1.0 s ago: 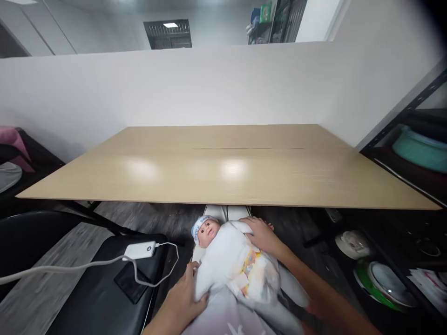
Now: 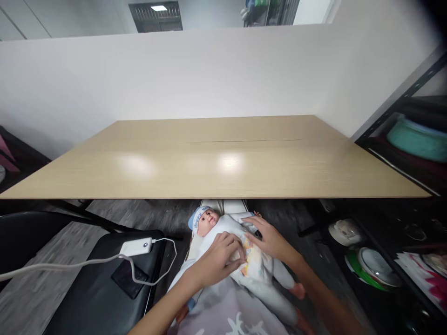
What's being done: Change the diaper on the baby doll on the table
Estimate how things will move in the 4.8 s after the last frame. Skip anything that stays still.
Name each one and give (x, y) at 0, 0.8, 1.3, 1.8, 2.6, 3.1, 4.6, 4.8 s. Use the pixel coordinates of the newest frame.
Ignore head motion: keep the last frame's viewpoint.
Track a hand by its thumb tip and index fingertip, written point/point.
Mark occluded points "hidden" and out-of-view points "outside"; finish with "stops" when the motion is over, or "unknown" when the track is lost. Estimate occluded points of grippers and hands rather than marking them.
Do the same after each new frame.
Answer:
baby doll in white outfit: (225, 244) (230, 242) (224, 244) (221, 249) (220, 249) (220, 250) (217, 253) (213, 255)
white diaper with orange print: (256, 262) (275, 274) (262, 245) (251, 222) (247, 225) hidden (249, 217) (249, 217)
left hand: (244, 263)/(245, 260) (275, 269)/(274, 253) (276, 273)/(275, 250) (270, 282)/(269, 262) (267, 290)/(268, 265) (266, 292)/(265, 266) (263, 289)/(264, 265) (253, 316)/(262, 290)
right hand: (247, 233)/(242, 224) (274, 279)/(286, 296) unknown

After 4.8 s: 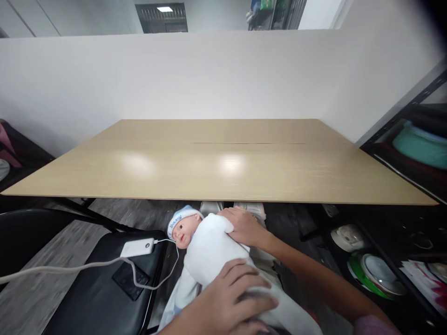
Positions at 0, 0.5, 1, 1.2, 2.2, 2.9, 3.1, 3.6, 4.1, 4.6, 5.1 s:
baby doll in white outfit: (219, 259) (245, 236) (242, 208) (242, 198) (234, 140) (232, 138) stops
white diaper with orange print: (254, 216) (254, 216) (254, 216) (254, 216) (254, 216) (254, 216) (254, 216) (254, 216) (255, 241) (247, 214) (239, 208)
left hand: (262, 324)/(271, 298) (206, 226)/(197, 207) (213, 195)/(210, 182) (209, 187)/(203, 178) (207, 139)/(202, 134) (204, 141)/(201, 136) (205, 140)/(203, 136) (243, 232)/(238, 234) (259, 229)/(258, 229) (247, 225)/(244, 215) (234, 215)/(236, 216)
right hand: (230, 229)/(219, 220) (261, 203)/(257, 191) (270, 191)/(270, 188) (272, 184)/(268, 179) (252, 139)/(255, 135) (255, 141)/(259, 133) (254, 146)/(261, 134) unknown

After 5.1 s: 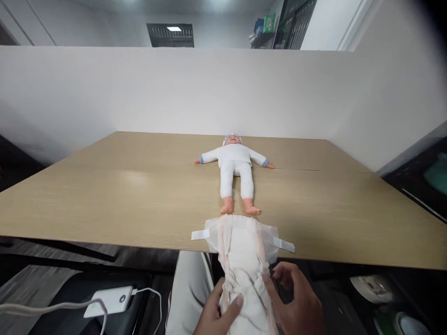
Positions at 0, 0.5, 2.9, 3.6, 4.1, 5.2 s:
baby doll in white outfit: (235, 160) (235, 160) (230, 151) (235, 158) (235, 158) (235, 166)
white diaper with orange print: (244, 270) (242, 267) (236, 189) (237, 187) (237, 187) (234, 162)
left hand: (240, 293)/(240, 279) (224, 301)/(228, 279) (251, 150)/(253, 142) (216, 197)/(226, 186) (218, 192)/(227, 190) (227, 149)/(226, 150)
right hand: (262, 277)/(272, 275) (231, 244)/(227, 220) (237, 168)/(234, 168) (264, 193)/(251, 188) (264, 188)/(251, 189) (243, 149)/(243, 155)

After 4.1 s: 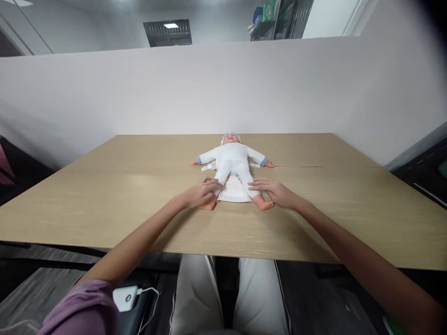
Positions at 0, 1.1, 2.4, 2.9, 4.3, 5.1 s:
baby doll in white outfit: (233, 158) (232, 168) stops
white diaper with orange print: (234, 190) (232, 163) (233, 177) (233, 183) (231, 179) (231, 183)
left hand: (215, 194)/(225, 192) (225, 149)/(223, 151) (211, 166)/(212, 162) (250, 171)/(247, 165) (211, 180)/(208, 176) (208, 182)/(203, 181)
right hand: (263, 189)/(249, 190) (241, 148)/(242, 154) (256, 175)/(254, 169) (257, 178)/(263, 179) (235, 170)/(232, 168) (220, 172)/(226, 170)

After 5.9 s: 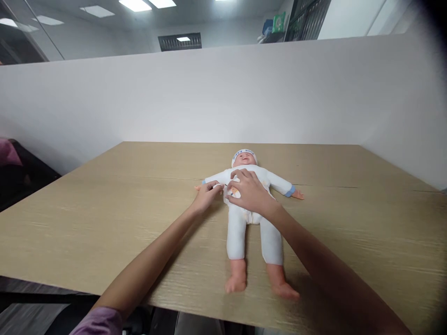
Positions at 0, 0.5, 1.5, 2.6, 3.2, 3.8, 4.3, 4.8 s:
left hand: (223, 185)/(219, 194) (239, 182)/(233, 192) (253, 239)/(249, 239) (245, 217)/(240, 219) (244, 218)/(236, 214) (244, 218)/(237, 210) (247, 219)/(246, 215) (243, 214)/(241, 211)
right hand: (228, 195)/(230, 192) (235, 189)/(243, 188) (265, 233)/(265, 232) (255, 226)/(257, 224) (256, 221)/(259, 215) (260, 217)/(263, 218) (259, 218)/(259, 220) (258, 220)/(259, 221)

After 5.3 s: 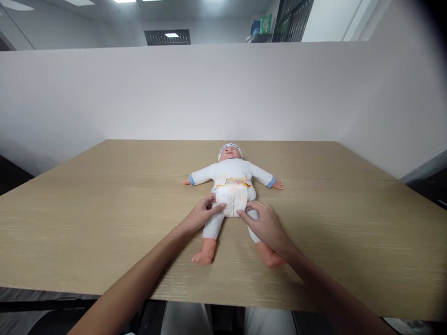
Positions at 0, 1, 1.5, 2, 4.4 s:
baby doll in white outfit: (233, 180) (233, 180) (233, 179) outside outside
white diaper with orange print: (232, 197) (234, 196) (234, 196) outside hidden
right hand: (241, 209)/(245, 214) (264, 188)/(264, 191) (257, 178)/(260, 176) (323, 297)/(308, 266) unknown

